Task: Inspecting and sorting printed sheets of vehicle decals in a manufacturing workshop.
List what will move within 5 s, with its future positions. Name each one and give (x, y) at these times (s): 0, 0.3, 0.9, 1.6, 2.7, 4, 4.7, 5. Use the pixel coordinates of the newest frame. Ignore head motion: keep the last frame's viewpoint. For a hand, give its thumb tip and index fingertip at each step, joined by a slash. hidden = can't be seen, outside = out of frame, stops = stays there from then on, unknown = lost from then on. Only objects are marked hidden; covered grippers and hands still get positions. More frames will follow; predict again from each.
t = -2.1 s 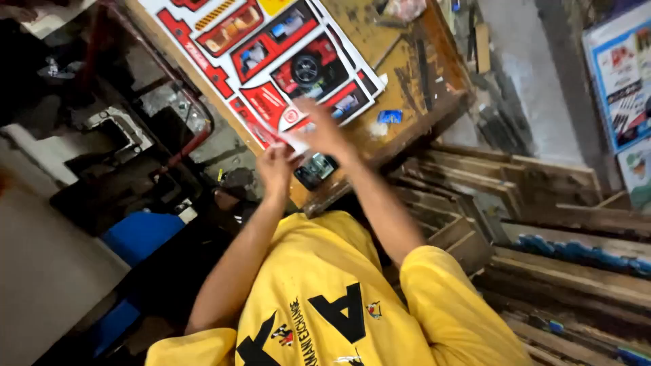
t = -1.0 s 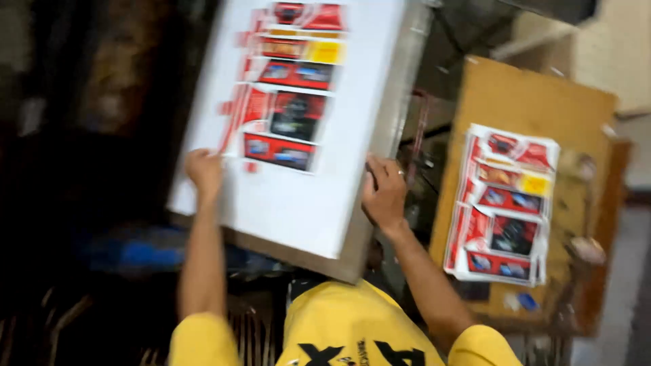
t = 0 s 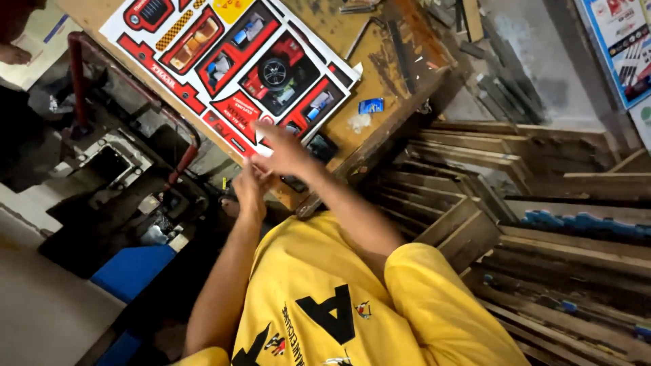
red vehicle decal sheet: (236, 56) (210, 63) outside outside hidden hidden hidden hidden
red vehicle decal sheet: hidden hidden (161, 140) (161, 140) (196, 70) outside stops
left hand: (253, 156)/(267, 164) (215, 166)/(226, 159) (47, 277)/(63, 273) outside/(15, 365) (212, 166)/(211, 152) outside (245, 192)/(250, 191) (238, 158)/(245, 155)
right hand: (255, 156)/(254, 122) (313, 118)/(319, 92) (104, 217)/(91, 180) (133, 217)/(100, 203) (302, 110)/(307, 84) (110, 215)/(83, 207) (238, 162)/(227, 137) (270, 124)/(267, 96)

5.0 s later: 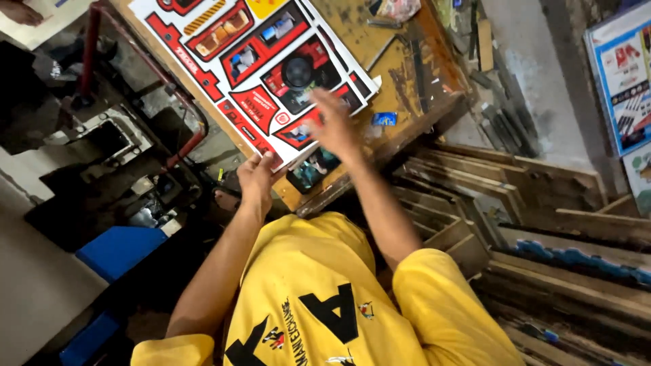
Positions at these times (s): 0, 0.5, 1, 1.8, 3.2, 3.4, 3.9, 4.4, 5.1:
red vehicle decal sheet: (256, 53) (101, 114) outside hidden outside outside hidden hidden hidden
red vehicle decal sheet: hidden (256, 63) (256, 63) (256, 63) outside outside outside stops
red vehicle decal sheet: hidden hidden hidden hidden (246, 58) (246, 58) (246, 58) (246, 58) (231, 51)
left hand: (263, 152)/(270, 150) (93, 247)/(106, 240) (11, 237)/(21, 239) outside (18, 254)/(41, 247) (5, 237)/(21, 237) outside (211, 206)/(220, 209) (221, 152)/(230, 146)
right hand: (301, 122)/(303, 95) (223, 163)/(214, 144) (64, 204)/(49, 181) (246, 167)/(244, 133) (130, 148)/(117, 126) (74, 171)/(50, 143) (60, 208)/(24, 201) (250, 160)/(242, 129) (321, 112)/(323, 95)

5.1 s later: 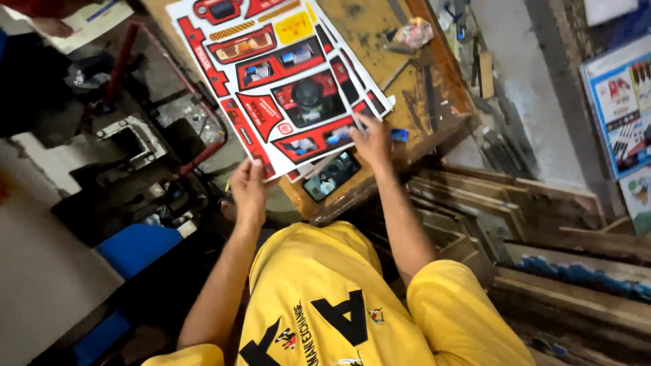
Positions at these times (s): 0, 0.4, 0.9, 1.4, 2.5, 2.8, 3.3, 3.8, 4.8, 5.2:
red vehicle decal sheet: (277, 69) (85, 95) outside outside outside outside outside hidden hidden hidden
red vehicle decal sheet: hidden (287, 70) (287, 70) (287, 70) (280, 66) (120, 153) outside outside stops
red vehicle decal sheet: hidden hidden hidden hidden hidden (282, 76) (282, 76) (282, 76) (281, 65) (162, 125)
left hand: (258, 160)/(266, 155) (109, 229)/(127, 222) (20, 229)/(32, 232) outside (255, 162)/(260, 160) (151, 221)/(159, 213) (24, 228)/(36, 231) outside (270, 154)/(277, 153) (173, 210)/(177, 204)
right hand: (349, 129)/(352, 114) (237, 142)/(225, 125) (90, 186)/(68, 164) (197, 170)/(186, 153) (332, 135)/(355, 108) (257, 181)/(248, 161) (93, 173)/(72, 149) (160, 177)/(139, 161) (318, 133)/(325, 109) (266, 167)/(261, 146)

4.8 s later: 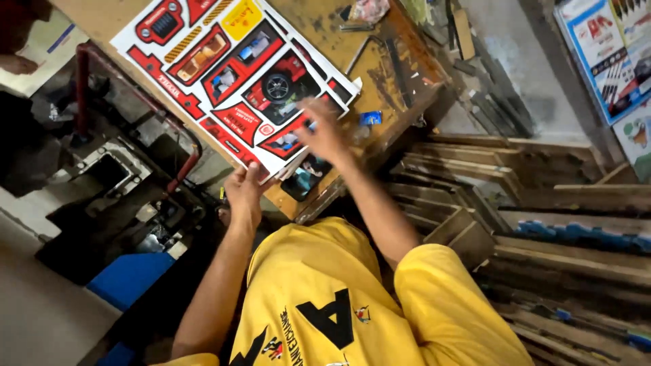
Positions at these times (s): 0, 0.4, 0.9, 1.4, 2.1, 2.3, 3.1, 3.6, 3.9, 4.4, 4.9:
red vehicle decal sheet: (239, 71) (121, 160) (25, 197) outside outside outside outside outside hidden hidden hidden
red vehicle decal sheet: hidden (250, 70) (250, 70) (250, 70) (250, 70) (250, 70) (15, 124) outside outside stops
red vehicle decal sheet: hidden hidden hidden hidden hidden hidden (239, 67) (239, 67) (239, 67) (239, 67) (238, 54)
left hand: (249, 164)/(256, 160) (153, 242)/(157, 234) (100, 244)/(112, 242) (19, 307)/(18, 305) (269, 228)/(270, 226) (252, 160)/(264, 172) (79, 251)/(96, 244) (44, 252)/(56, 258) (24, 314)/(11, 313) (222, 212)/(224, 207) (253, 141)/(258, 140)
right hand: (295, 132)/(297, 107) (247, 178)/(239, 156) (142, 174)/(125, 156) (96, 212)/(65, 205) (266, 157)/(260, 139) (268, 148)/(269, 145) (174, 148)/(160, 134) (80, 211)/(53, 192) (105, 206)/(77, 199) (257, 161)/(248, 131) (275, 124)/(277, 99)

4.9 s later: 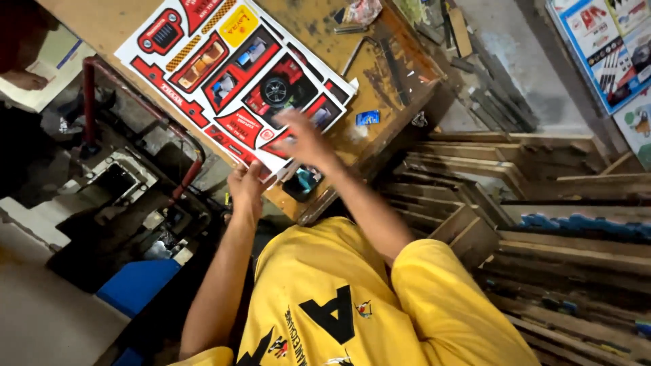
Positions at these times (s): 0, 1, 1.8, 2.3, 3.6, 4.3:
red vehicle decal sheet: (237, 76) outside hidden hidden outside hidden
red vehicle decal sheet: hidden (232, 83) (232, 83) (232, 83) outside hidden
left hand: (255, 162)/(260, 160) (25, 290)/(42, 289) (137, 296)/(140, 286) (249, 189)/(256, 189) (30, 281)/(42, 280) (154, 280)/(154, 270)
right hand: (276, 144)/(278, 118) (71, 229)/(49, 205) (240, 180)/(237, 149) (251, 170)/(242, 150) (77, 232)/(61, 212) (232, 185)/(225, 153)

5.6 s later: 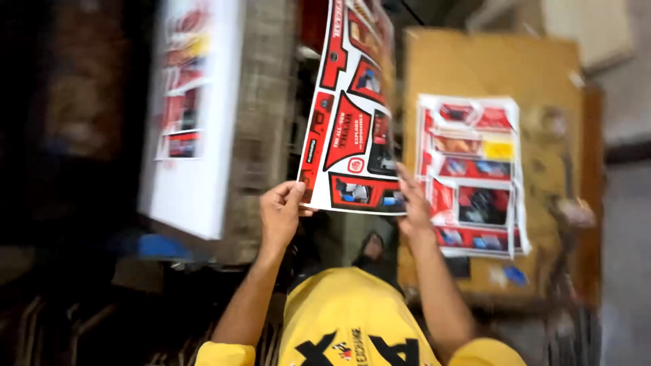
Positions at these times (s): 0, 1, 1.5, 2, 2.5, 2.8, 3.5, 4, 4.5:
red vehicle decal sheet: (356, 97) hidden hidden hidden (258, 122) hidden hidden hidden hidden
red vehicle decal sheet: (470, 173) (470, 173) (470, 173) (466, 165) (381, 129) (301, 71) hidden hidden hidden
red vehicle decal sheet: hidden hidden hidden hidden (482, 184) (482, 184) (482, 184) (482, 184) (498, 147)
left hand: (302, 182)/(309, 184) (233, 214)/(234, 205) (383, 255)/(383, 251) (419, 215)/(422, 216) (333, 203)/(336, 204) (250, 141)/(254, 153) (223, 190)/(228, 201) (401, 232)/(401, 235) (443, 192)/(446, 190)
right hand: (401, 182)/(396, 166) (375, 200)/(385, 180) (401, 227)/(412, 207) (472, 229)/(489, 221) (417, 206)/(420, 185) (339, 147)/(353, 119) (397, 194)/(411, 171) (425, 210)/(431, 194) (493, 215)/(509, 206)

